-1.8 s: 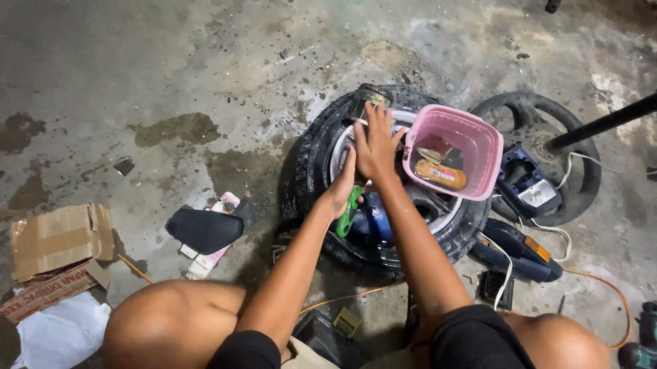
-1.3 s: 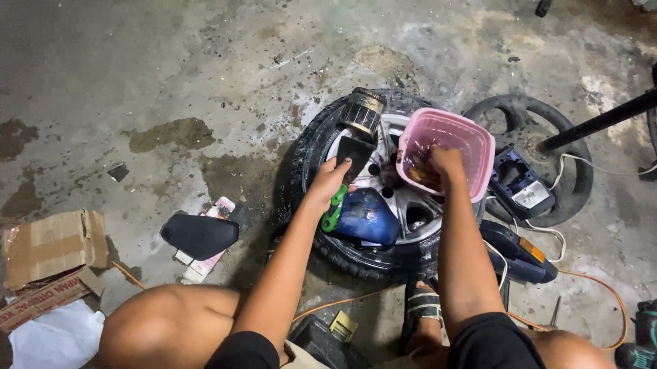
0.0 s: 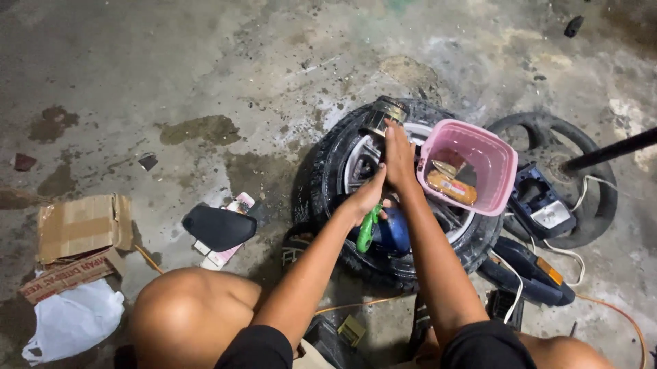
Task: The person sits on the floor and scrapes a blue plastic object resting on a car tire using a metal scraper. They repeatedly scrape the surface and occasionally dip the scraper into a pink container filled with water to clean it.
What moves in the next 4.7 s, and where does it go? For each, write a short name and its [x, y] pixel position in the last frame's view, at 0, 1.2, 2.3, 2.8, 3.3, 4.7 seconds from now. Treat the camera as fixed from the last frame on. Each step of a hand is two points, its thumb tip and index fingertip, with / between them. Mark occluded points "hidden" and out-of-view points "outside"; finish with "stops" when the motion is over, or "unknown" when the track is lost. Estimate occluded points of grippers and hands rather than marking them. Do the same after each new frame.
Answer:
metal scraper with green handle: [371, 213] [293, 162] [315, 146] [307, 152] [304, 157] [488, 187]
left hand: [386, 159]/[392, 171] [288, 148]/[295, 149] [273, 147]/[270, 144] [279, 138]/[288, 141] [290, 144]/[286, 143] [386, 215]/[374, 189]
right hand: [388, 131]/[385, 117] [287, 161]/[285, 176] [316, 138]/[317, 153] [309, 143]/[311, 158] [307, 148]/[308, 162] [485, 197]/[499, 179]

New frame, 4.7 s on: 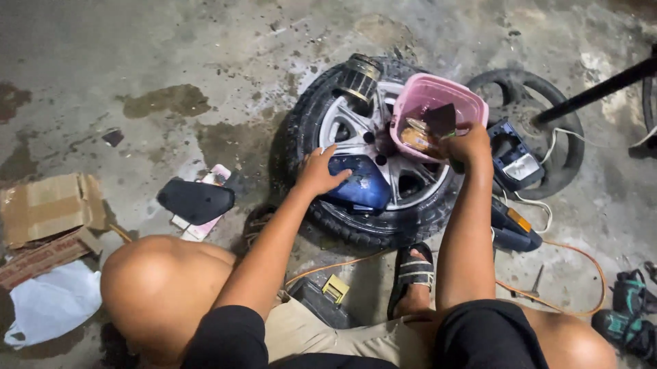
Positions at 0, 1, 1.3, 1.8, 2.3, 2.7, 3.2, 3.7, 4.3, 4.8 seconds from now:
metal scraper with green handle: [447, 133] [416, 112] [413, 114] [395, 144] [413, 141] [410, 150] [414, 125] [424, 113] [380, 145] [431, 118]
left hand: [350, 172]/[336, 148] [324, 154]/[321, 147] [322, 155]/[322, 144] [352, 173]/[342, 150] [336, 150]/[338, 151] [316, 149]/[314, 131] [317, 154]/[309, 142] [340, 187]/[328, 152] [322, 161]/[325, 151] [345, 191]/[346, 162]
right hand: [444, 143]/[456, 125] [420, 128]/[425, 115] [413, 141]/[419, 118] [409, 167]/[403, 147] [426, 169]/[420, 147] [424, 173]/[417, 153] [418, 144]/[422, 128] [432, 136]/[434, 116] [396, 163]/[388, 144] [435, 142]/[440, 123]

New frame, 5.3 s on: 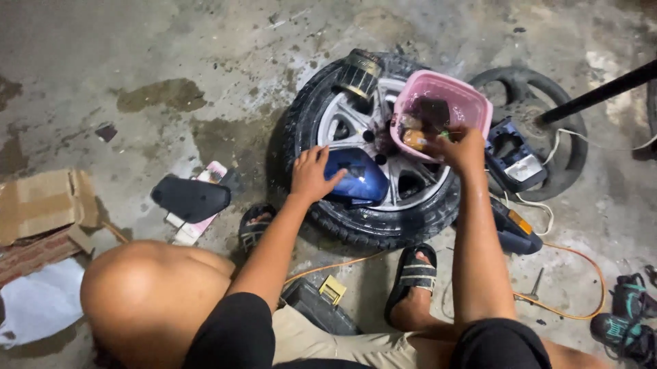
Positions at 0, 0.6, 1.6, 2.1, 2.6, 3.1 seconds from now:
metal scraper with green handle: [436, 121] [384, 147] [445, 114] [436, 111] [398, 136] [440, 119]
left hand: [343, 171]/[328, 146] [321, 147]/[320, 139] [289, 150]/[294, 130] [272, 149]/[272, 132] [340, 159]/[337, 142] [348, 166]/[335, 144]
right hand: [439, 137]/[447, 129] [399, 167]/[395, 148] [453, 141]/[453, 124] [436, 127]/[445, 117] [410, 160]/[408, 136] [442, 146]/[442, 128]

